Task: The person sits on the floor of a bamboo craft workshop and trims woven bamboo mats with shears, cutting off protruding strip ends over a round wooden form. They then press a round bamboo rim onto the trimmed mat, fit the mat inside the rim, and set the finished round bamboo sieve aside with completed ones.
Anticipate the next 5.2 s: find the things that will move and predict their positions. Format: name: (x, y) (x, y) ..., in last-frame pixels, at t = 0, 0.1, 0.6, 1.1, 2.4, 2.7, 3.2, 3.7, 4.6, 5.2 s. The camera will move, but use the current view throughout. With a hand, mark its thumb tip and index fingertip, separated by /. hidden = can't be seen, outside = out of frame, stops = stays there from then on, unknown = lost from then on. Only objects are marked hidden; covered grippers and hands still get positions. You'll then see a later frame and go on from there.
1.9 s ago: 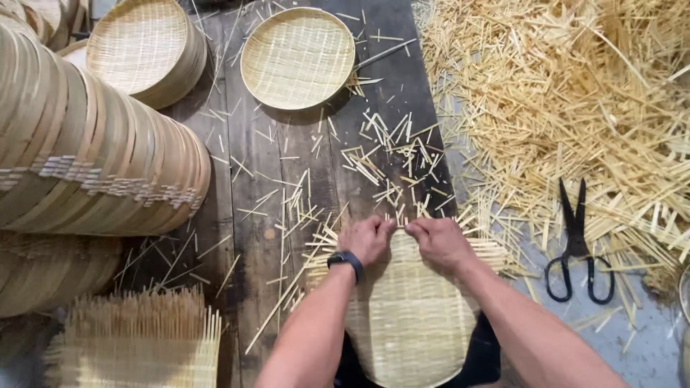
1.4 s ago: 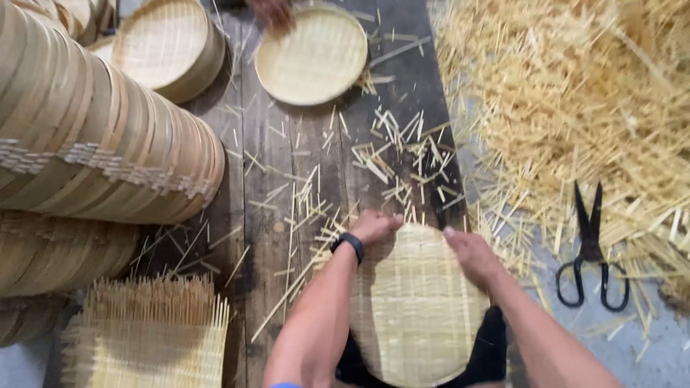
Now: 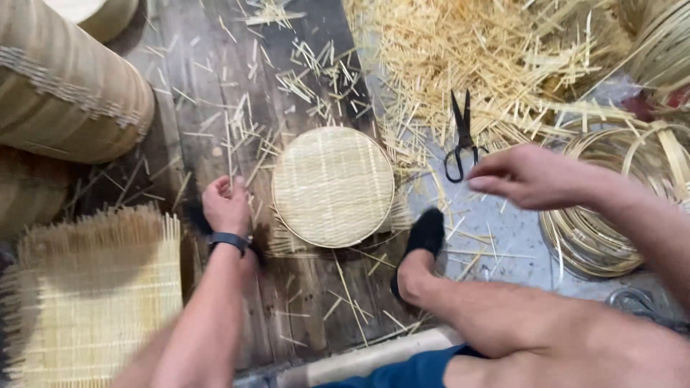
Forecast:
black metal shears: (465, 140) (465, 140) (465, 140) (465, 140) (455, 190) (412, 167) (426, 161) (422, 162) (429, 161) (422, 170)
round dark wooden form: hidden hidden hidden (341, 207) (346, 197) (348, 200) (351, 209) (353, 216) (354, 213) (352, 210)
round woven bamboo sieve: (333, 186) (333, 186) (340, 157) (347, 202) (352, 194) (353, 197) (354, 205) (356, 212) (356, 208) (354, 203)
left hand: (246, 176)/(230, 177) (245, 185)/(236, 188) (245, 183)/(263, 169) (278, 173)/(250, 175) (373, 202)/(309, 178) (372, 202)/(308, 182) (371, 219)/(316, 177) (369, 242)/(340, 175) (385, 217)/(371, 193) (383, 211)/(372, 193)
right hand: (470, 188)/(466, 181) (442, 192)/(439, 188) (426, 156)/(410, 164) (417, 192)/(413, 188) (447, 219)/(463, 219) (415, 201)/(434, 198) (437, 184)/(443, 182) (437, 183)/(446, 182) (436, 180)/(450, 177) (429, 205)/(442, 190)

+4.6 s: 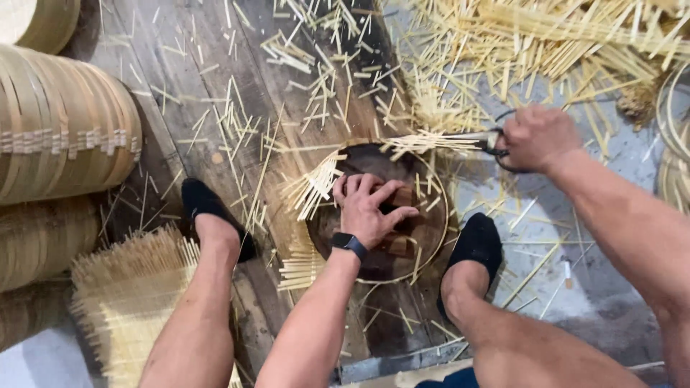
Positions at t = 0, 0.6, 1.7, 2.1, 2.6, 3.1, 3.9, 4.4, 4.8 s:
black metal shears: (474, 141) (461, 162) (438, 150) (438, 150) (426, 147) (433, 160) (434, 148) (496, 108) (521, 96)
round dark wooden form: (377, 212) (374, 209) (373, 214) (371, 217) (371, 212) (374, 214) (373, 219) (370, 227) (384, 225)
round woven bamboo sieve: (375, 213) (371, 209) (373, 214) (371, 217) (371, 212) (374, 214) (373, 219) (370, 227) (384, 225)
left hand: (417, 214)/(398, 184) (414, 208)/(398, 183) (408, 233)/(368, 176) (394, 254)/(389, 188) (404, 206)/(362, 175) (388, 193)/(373, 177) (403, 211)/(390, 189) (401, 215)/(389, 189) (379, 151)/(364, 154)
right hand: (496, 142)/(517, 135) (483, 179)/(504, 158) (468, 150)/(467, 146) (474, 153)/(474, 120) (454, 158)/(461, 149) (465, 180)/(479, 143) (469, 163)/(489, 146) (498, 143)/(517, 135) (436, 196)/(444, 190)

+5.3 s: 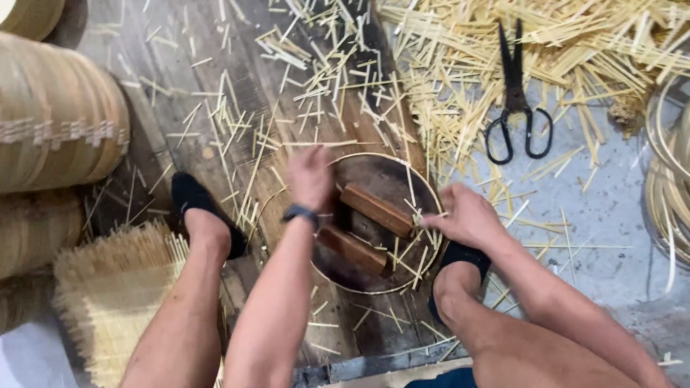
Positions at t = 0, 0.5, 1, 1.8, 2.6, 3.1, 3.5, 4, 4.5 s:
round dark wooden form: (373, 223) (360, 227) (371, 200) (359, 181) (354, 148) (446, 215) (465, 236) (383, 168) (345, 172)
round woven bamboo sieve: (373, 223) (347, 239) (355, 219) (332, 209) (292, 148) (268, 181) (238, 178) outside outside
square woven bamboo mat: (119, 302) (119, 302) (119, 302) (119, 302) (119, 302) (119, 302) (119, 302) (119, 302) (67, 365)
left hand: (329, 150)/(326, 155) (295, 215)/(285, 212) (314, 239)/(317, 247) (336, 240)/(335, 242) (283, 160)/(289, 141) (238, 216)/(260, 209) (278, 217)/(284, 209) (193, 241)/(159, 207) (145, 270)/(125, 234)
right hand: (426, 216)/(442, 200) (423, 218)/(431, 217) (434, 192)/(440, 191) (346, 217)/(352, 178) (341, 191)/(341, 161) (479, 225)/(461, 211) (515, 248)/(500, 237) (428, 193)/(413, 185) (397, 230)/(396, 238)

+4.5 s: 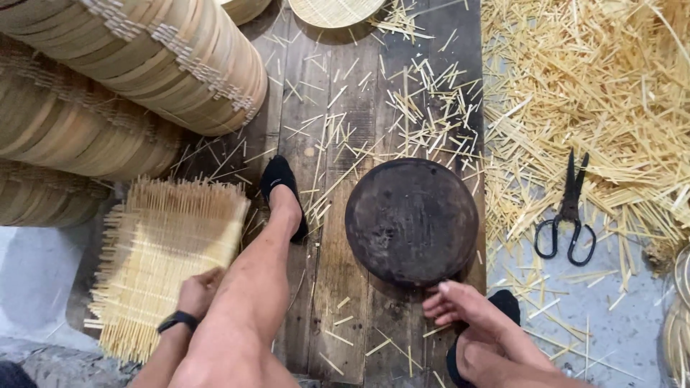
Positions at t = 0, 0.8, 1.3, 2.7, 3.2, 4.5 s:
square woven bamboo mat: (170, 264) (407, 222) (413, 223) (419, 221) stops
round bamboo rim: hidden hidden hidden (611, 229) (467, 184) (413, 226)
left hand: (261, 219)/(253, 187) (414, 304)/(417, 281) (343, 230)/(340, 225) (472, 157)/(494, 145) (350, 170)/(367, 177) (347, 225)/(341, 220)
right hand: (442, 285)/(432, 295) (475, 240)/(471, 237) (486, 247)/(487, 244) unknown

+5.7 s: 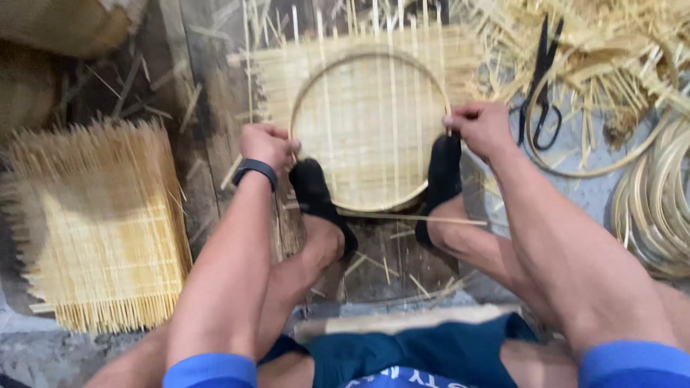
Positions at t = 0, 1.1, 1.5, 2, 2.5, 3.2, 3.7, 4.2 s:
square woven bamboo mat: (369, 124) (378, 132) (380, 145) (380, 147) (380, 149) (365, 123) (351, 123) (366, 127)
round bamboo rim: (371, 129) (390, 144) (382, 155) (381, 152) (383, 152) (365, 123) (351, 123) (367, 137)
left hand: (294, 137)/(288, 133) (363, 56)/(364, 56) (370, 56)/(366, 63) (367, 55)/(354, 77) (321, 54)/(318, 56) (283, 96)/(274, 96) (278, 110)/(272, 111) (251, 105)/(287, 116)
right hand: (447, 121)/(451, 114) (351, 214)/(345, 172) (385, 77)/(384, 60) (406, 64)/(400, 67) (336, 28)/(332, 40) (505, 80)/(518, 58) (428, 124)/(433, 127) (484, 97)/(452, 117)

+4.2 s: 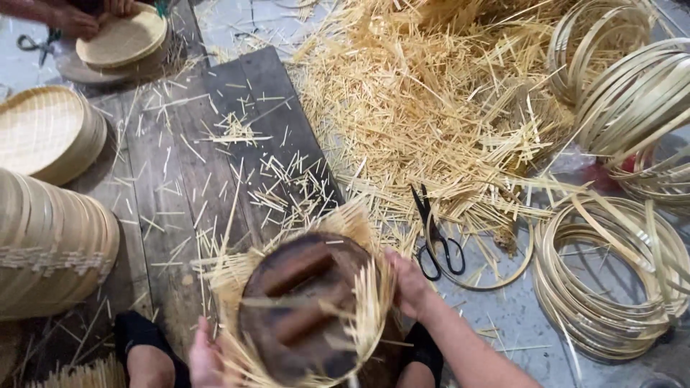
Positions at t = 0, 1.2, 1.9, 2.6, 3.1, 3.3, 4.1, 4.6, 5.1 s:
black metal shears: (433, 237) (433, 237) (432, 247) (370, 263) (381, 275) (398, 287) (376, 253) (361, 249) (342, 254)
round dark wooden form: (310, 307) (302, 309) (292, 320) (301, 308) (304, 298) (308, 301) (309, 299) (314, 308) (317, 313)
square woven bamboo mat: (307, 302) (311, 309) (297, 323) (303, 312) (306, 301) (310, 304) (310, 303) (313, 311) (315, 317)
round bamboo rim: (310, 310) (307, 309) (295, 322) (303, 310) (306, 300) (310, 303) (309, 302) (315, 310) (318, 315)
left hand: (203, 319)/(239, 314) (336, 292)/(263, 298) (320, 310)/(247, 303) (333, 320)/(275, 277) (336, 294)/(265, 282) (340, 295)/(267, 283) (342, 311)/(276, 277) (342, 325)/(289, 274) (335, 348)/(304, 276)
right hand: (388, 249)/(371, 272) (412, 240)/(425, 243) (430, 272)/(435, 273) (362, 285)/(376, 282) (382, 293)/(410, 285) (397, 304)/(425, 298) (391, 259)/(401, 252) (376, 256)/(390, 245) (368, 256)/(378, 245)

